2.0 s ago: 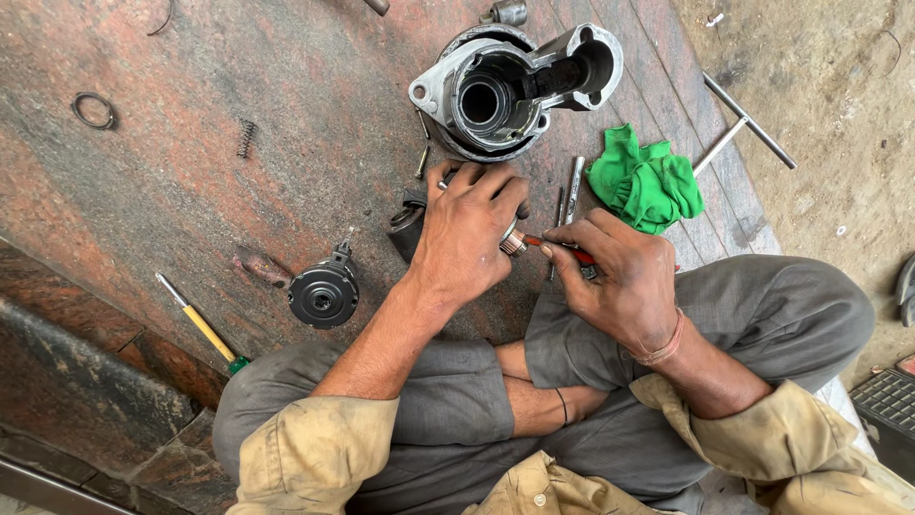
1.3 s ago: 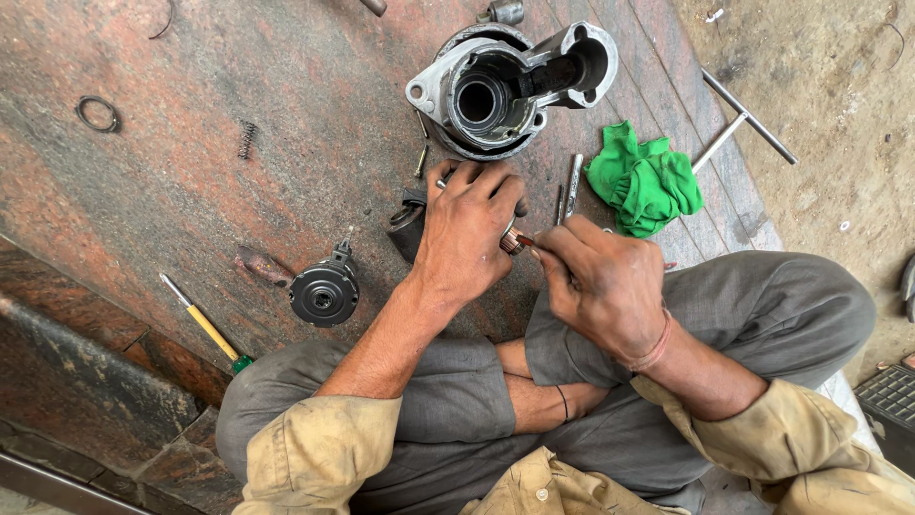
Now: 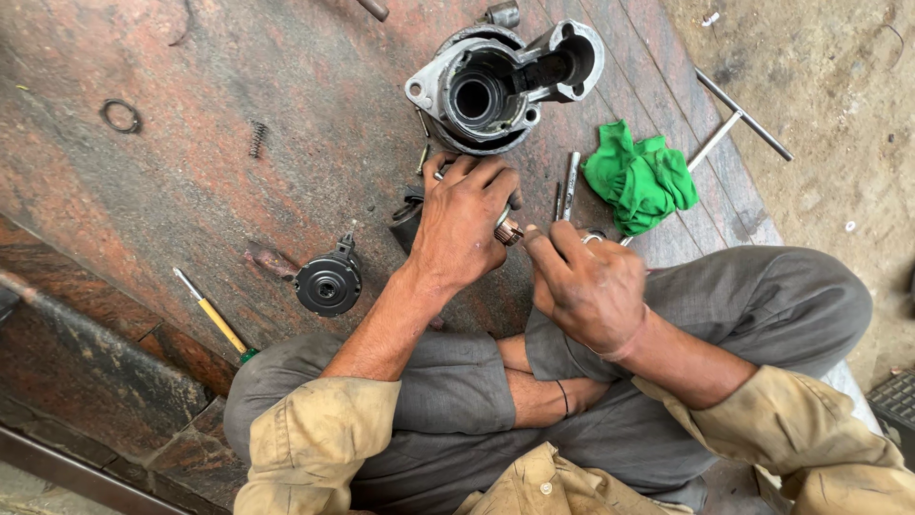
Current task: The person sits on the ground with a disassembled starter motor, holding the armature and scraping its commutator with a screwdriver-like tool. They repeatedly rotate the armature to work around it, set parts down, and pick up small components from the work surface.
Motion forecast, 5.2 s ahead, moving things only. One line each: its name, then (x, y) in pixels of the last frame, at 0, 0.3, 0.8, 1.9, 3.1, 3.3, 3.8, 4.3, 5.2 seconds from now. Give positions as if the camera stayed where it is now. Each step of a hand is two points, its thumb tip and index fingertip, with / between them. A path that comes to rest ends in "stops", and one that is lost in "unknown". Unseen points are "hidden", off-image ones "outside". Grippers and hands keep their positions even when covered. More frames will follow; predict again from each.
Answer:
left hand: (499, 236)/(513, 202) (511, 231)/(521, 204) (501, 234)/(516, 200) (501, 228)/(514, 190) (502, 227)/(519, 183) (508, 226)/(519, 188) (514, 227)/(522, 196) stops
right hand: (541, 268)/(531, 231) (543, 257)/(531, 228) (544, 261)/(535, 232) (541, 257)/(533, 233) (542, 261)/(535, 235) (535, 249)/(529, 229) (537, 247)/(532, 225) (541, 258)/(536, 234) (539, 246)/(539, 230)

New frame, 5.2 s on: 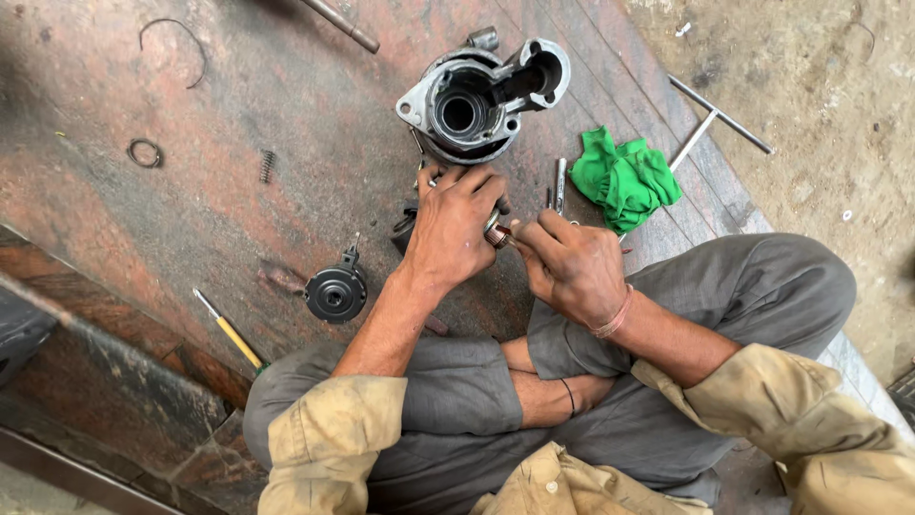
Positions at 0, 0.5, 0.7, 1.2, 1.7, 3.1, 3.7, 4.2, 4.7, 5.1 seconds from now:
thin red scraping blade: (545, 249) (549, 249) (539, 244) (538, 244) (568, 225) (555, 249) (565, 248) (572, 254) (575, 254) (564, 250)
left hand: (493, 232)/(501, 200) (490, 233)/(499, 198) (492, 230)/(498, 195) (492, 234)/(496, 207) (478, 247)/(503, 201) (465, 239)/(508, 200) (491, 242)/(512, 207) (493, 244)/(511, 209) (489, 246)/(514, 208) (497, 238)/(512, 207)
right hand: (520, 248)/(517, 233) (522, 252)/(521, 235) (513, 245)/(512, 231) (518, 252)/(510, 232) (543, 224)/(548, 209) (537, 260)/(541, 237) (535, 252)/(552, 247) (532, 261)/(549, 262) (527, 259)/(543, 265) (527, 246)/(538, 250)

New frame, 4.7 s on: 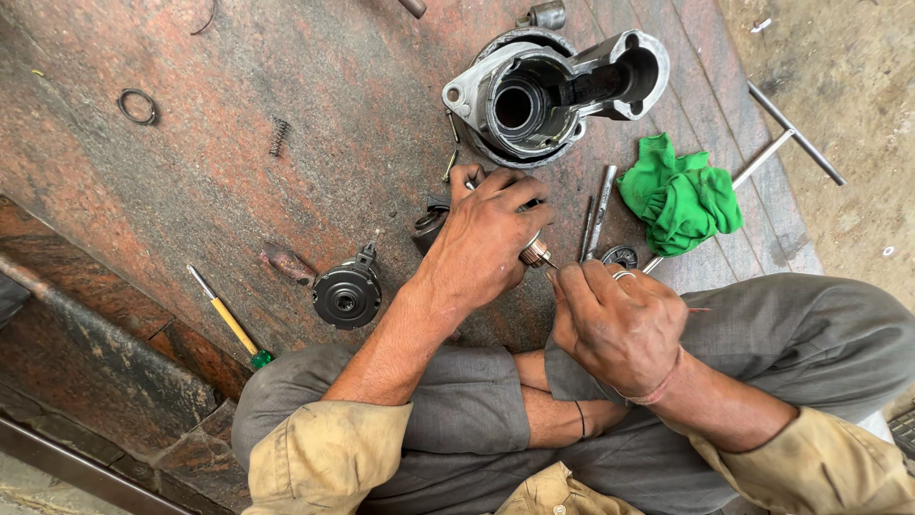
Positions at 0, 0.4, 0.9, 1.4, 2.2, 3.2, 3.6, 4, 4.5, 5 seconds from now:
thin red scraping blade: (612, 286) (600, 279) (607, 286) (593, 273) (599, 277) (594, 273) (595, 274) (602, 280) stops
left hand: (513, 257)/(547, 221) (522, 250)/(545, 219) (514, 254)/(543, 219) (520, 244)/(542, 219) (519, 244)/(539, 215) (518, 243)/(540, 221) (526, 241)/(541, 220) stops
right hand: (556, 282)/(574, 293) (557, 266)/(570, 274) (567, 284)/(579, 287) (554, 267)/(566, 273) (564, 276)/(569, 272) (553, 270)/(561, 273) (553, 267)/(567, 273) stops

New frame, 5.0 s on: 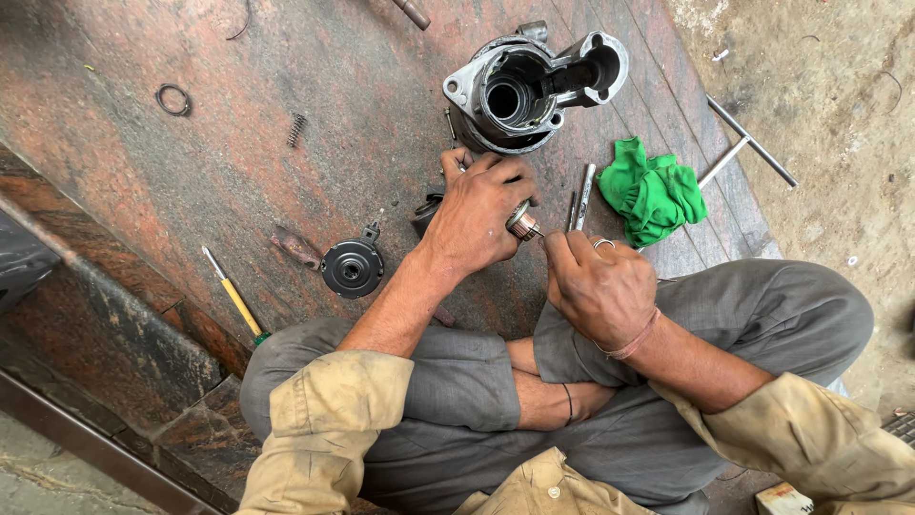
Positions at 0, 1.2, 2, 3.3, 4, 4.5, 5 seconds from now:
thin red scraping blade: (586, 257) (583, 247) (584, 246) (598, 254) (595, 234) stops
right hand: (552, 257)/(557, 250) (546, 250)/(551, 246) (547, 252)/(551, 246) (556, 245)/(570, 242) (536, 219)/(563, 225) (535, 222)/(566, 232) (538, 225)/(561, 234)

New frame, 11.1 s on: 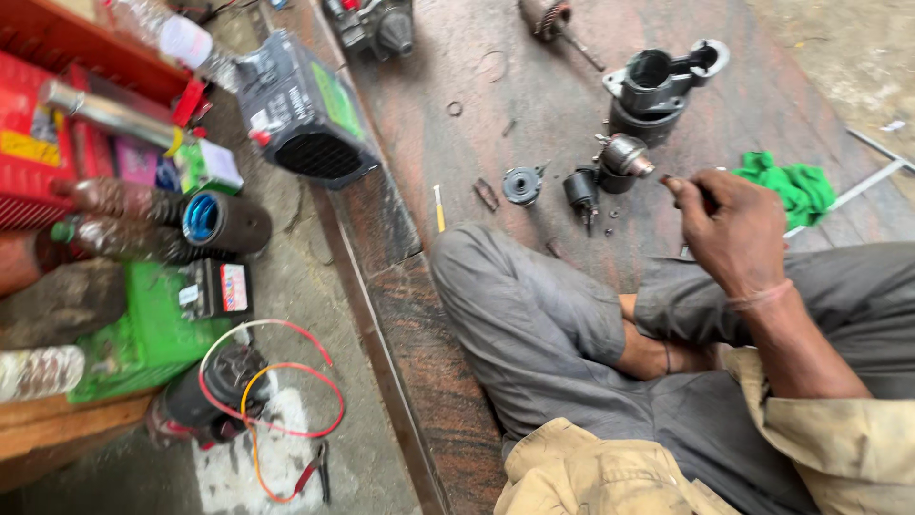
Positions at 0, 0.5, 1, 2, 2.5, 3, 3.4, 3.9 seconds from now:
small armature with copper commutator: (625, 154) (625, 154) (625, 154) (623, 174) stops
right hand: (672, 185)/(690, 199) (678, 183)/(693, 199) (696, 180)/(714, 196) (678, 184)/(683, 178) (665, 193)/(676, 184) (663, 193)/(678, 189) (664, 201)/(669, 193) (664, 204)/(669, 198)

